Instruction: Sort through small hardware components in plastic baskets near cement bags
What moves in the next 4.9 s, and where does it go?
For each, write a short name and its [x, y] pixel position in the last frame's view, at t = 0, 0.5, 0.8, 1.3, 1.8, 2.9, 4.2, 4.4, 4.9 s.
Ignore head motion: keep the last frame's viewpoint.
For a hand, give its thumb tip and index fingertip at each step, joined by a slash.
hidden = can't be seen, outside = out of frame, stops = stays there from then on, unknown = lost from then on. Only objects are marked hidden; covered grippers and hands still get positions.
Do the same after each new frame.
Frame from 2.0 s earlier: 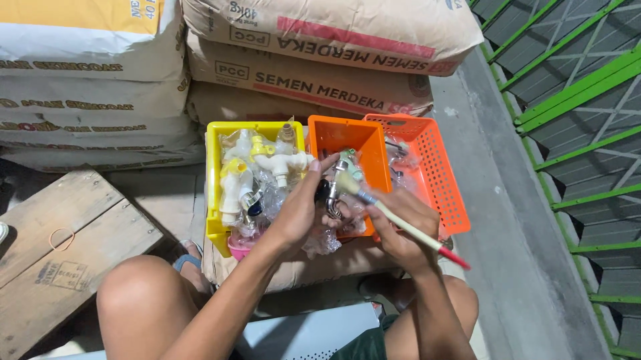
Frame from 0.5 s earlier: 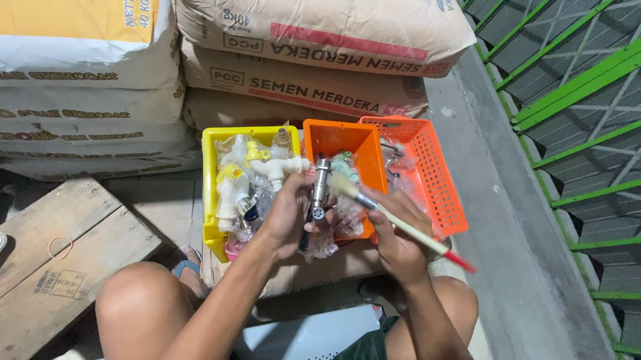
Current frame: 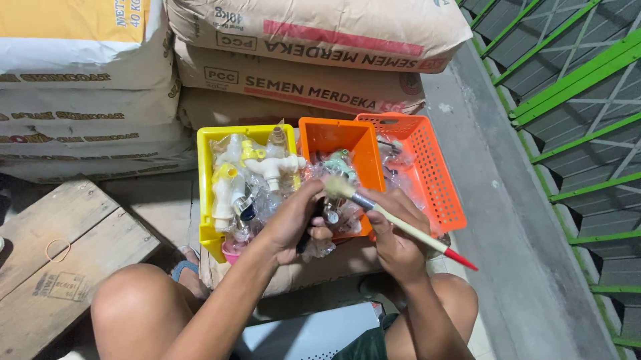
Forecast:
paintbrush with red-tipped cream handle: [394, 220] [402, 214] [397, 211] [403, 208] [401, 216] hidden [407, 218] [396, 214] [394, 210]
metal faucet with black lever: [322, 208] [324, 194] [322, 196] [327, 190] [319, 199] [329, 191] [332, 190] [320, 202] [326, 196]
left hand: [328, 178]/[336, 187] [335, 193]/[327, 178] [325, 189]/[330, 176] [328, 178]/[336, 170] [330, 178]/[339, 180] [328, 179]/[340, 179] [319, 175]/[331, 175] [324, 171]/[336, 177] [312, 171]/[336, 176]
right hand: [371, 210]/[363, 190] [379, 201]/[370, 182] [380, 203]/[372, 184] [380, 197]/[370, 181] [377, 205]/[369, 186] [487, 337]/[484, 343] [392, 213]/[383, 203] stops

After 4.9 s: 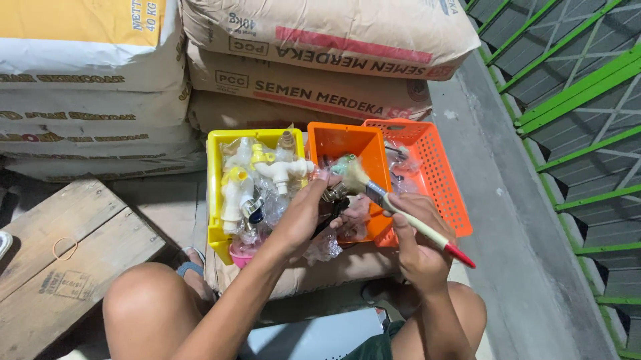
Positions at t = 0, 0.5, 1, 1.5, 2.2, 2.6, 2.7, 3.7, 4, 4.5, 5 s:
paintbrush with red-tipped cream handle: [403, 213] [407, 214] [417, 219] [414, 214] [433, 207] [439, 216] [437, 216] [428, 228] [415, 221] [412, 219] [417, 216]
metal faucet with black lever: [335, 198] [328, 202] [335, 188] [339, 195] [341, 210] [336, 229] [336, 230] [330, 210] [329, 187] [335, 195] [342, 206]
left hand: [322, 173]/[345, 179] [339, 194]/[332, 174] [331, 188]/[340, 180] [335, 190]/[349, 184] [343, 185]/[358, 196] [352, 194]/[369, 211] [348, 195]/[366, 206] [329, 181]/[351, 199] [326, 174]/[338, 176] [331, 186]/[337, 182] [341, 189]/[349, 180]
right hand: [396, 214]/[389, 202] [404, 215]/[401, 199] [420, 214]/[410, 203] [420, 215]/[408, 206] [440, 210]/[427, 200] [451, 211]/[430, 211] [447, 212]/[429, 208] [408, 226]/[390, 219] [392, 212]/[384, 192] [388, 212]/[390, 201] [391, 207]/[389, 212]

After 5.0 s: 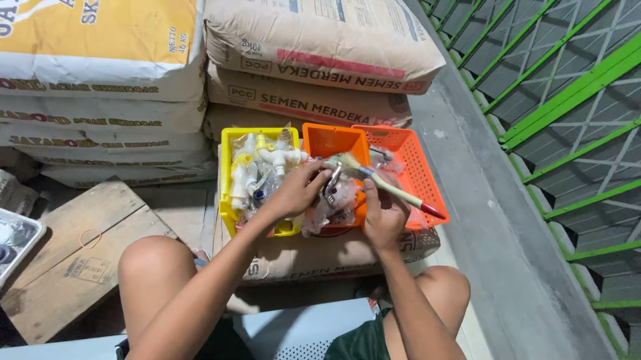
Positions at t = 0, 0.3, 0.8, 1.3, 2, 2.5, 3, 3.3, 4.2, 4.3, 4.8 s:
paintbrush with red-tipped cream handle: [388, 187] [381, 180] [339, 176] [344, 171] [324, 181] [306, 175] [301, 171] [294, 166] [294, 167] [300, 172] [308, 183]
metal faucet with black lever: [330, 187] [317, 193] [324, 179] [338, 184] [337, 196] [361, 185] [353, 184] [347, 198] [349, 198] [352, 197] [359, 185]
left hand: [328, 172]/[335, 167] [310, 178]/[317, 178] [315, 172]/[324, 175] [328, 188]/[336, 170] [328, 181]/[335, 178] [323, 177]/[326, 172] [320, 180]/[319, 168] [313, 177]/[311, 165] [310, 179]/[309, 170] [318, 184]/[317, 173] [320, 191]/[321, 180]
right hand: [366, 181]/[366, 185] [360, 182]/[359, 181] [328, 200]/[344, 170] [339, 196]/[348, 183] [346, 192]/[330, 181] [368, 180]/[360, 177] [354, 189]/[351, 173] [350, 190]/[345, 182] [357, 188]/[349, 183] [360, 188]/[353, 183] [369, 182]/[362, 179]

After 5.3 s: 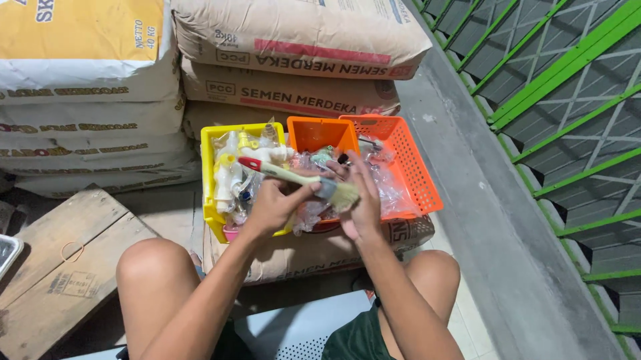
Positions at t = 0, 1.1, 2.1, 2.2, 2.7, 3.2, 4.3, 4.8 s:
paintbrush with red-tipped cream handle: [301, 181] [295, 174] [384, 174] [383, 176] [374, 160] [371, 171] [373, 166] [361, 180]
metal faucet with black lever: [343, 170] [326, 178] [298, 187] [299, 187] [300, 186] [306, 186] [311, 193] [304, 188]
left hand: [320, 185]/[321, 173] [297, 161]/[317, 175] [282, 152]/[301, 144] [283, 152]/[301, 145] [278, 154]/[301, 148] [289, 156]/[311, 154] [293, 156]/[322, 165] [292, 151]/[326, 161]
right hand: [355, 170]/[352, 152] [341, 201]/[330, 207] [375, 156]/[387, 143] [375, 158]/[397, 142] [371, 176]/[367, 135] [337, 171]/[329, 177] [336, 170]/[341, 192] [320, 189]/[324, 199]

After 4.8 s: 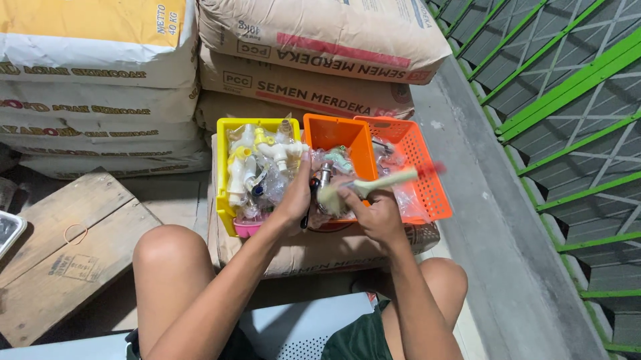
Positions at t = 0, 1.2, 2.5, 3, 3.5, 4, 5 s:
paintbrush with red-tipped cream handle: [378, 184] [403, 185] [373, 200] [386, 193] [387, 194] [375, 207] [364, 209]
left hand: [312, 150]/[342, 161] [326, 163]/[338, 183] [316, 148]/[339, 169] [321, 157]/[336, 180] [324, 157]/[337, 182] [325, 161]/[337, 185] [318, 166]/[325, 184]
right hand: [335, 190]/[338, 201] [363, 176]/[358, 182] [343, 189]/[336, 173] [360, 181]/[355, 172] [357, 186]/[353, 177] [343, 197]/[340, 188] [336, 206]/[327, 195]

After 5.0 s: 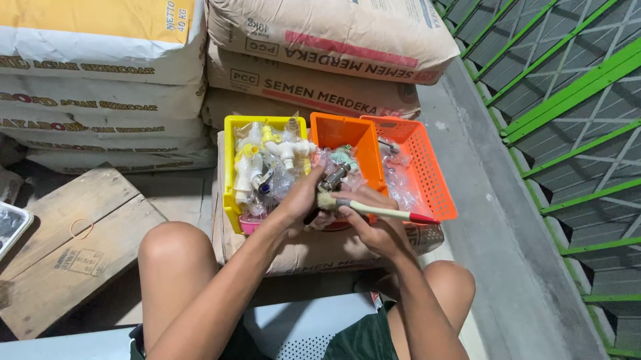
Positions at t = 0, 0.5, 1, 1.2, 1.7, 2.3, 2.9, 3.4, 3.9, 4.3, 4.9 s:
paintbrush with red-tipped cream handle: [371, 209] [360, 221] [386, 193] [377, 187] [346, 165] [338, 183] [303, 149] [306, 146] [300, 142] [294, 142] [309, 151]
metal faucet with black lever: [329, 184] [317, 184] [306, 166] [317, 174] [349, 182] [353, 186] [381, 172] [383, 168] [356, 191] [368, 184] [371, 201]
left hand: [325, 165]/[331, 183] [324, 163]/[334, 161] [295, 142]/[317, 143] [302, 149]/[336, 154] [344, 181]/[355, 177] [338, 165]/[348, 175] [298, 138]/[305, 131] [319, 153]/[320, 143] [316, 153]/[318, 145] [313, 155]/[314, 146] [324, 163]/[325, 154]
right hand: [342, 205]/[334, 194] [338, 212]/[328, 198] [357, 210]/[354, 212] [363, 193]/[358, 181] [341, 200]/[343, 175] [358, 192]/[348, 215] [381, 176]/[361, 192] [382, 177]/[370, 176] [363, 197]/[352, 181] [381, 187]/[363, 184] [384, 182]/[380, 210]

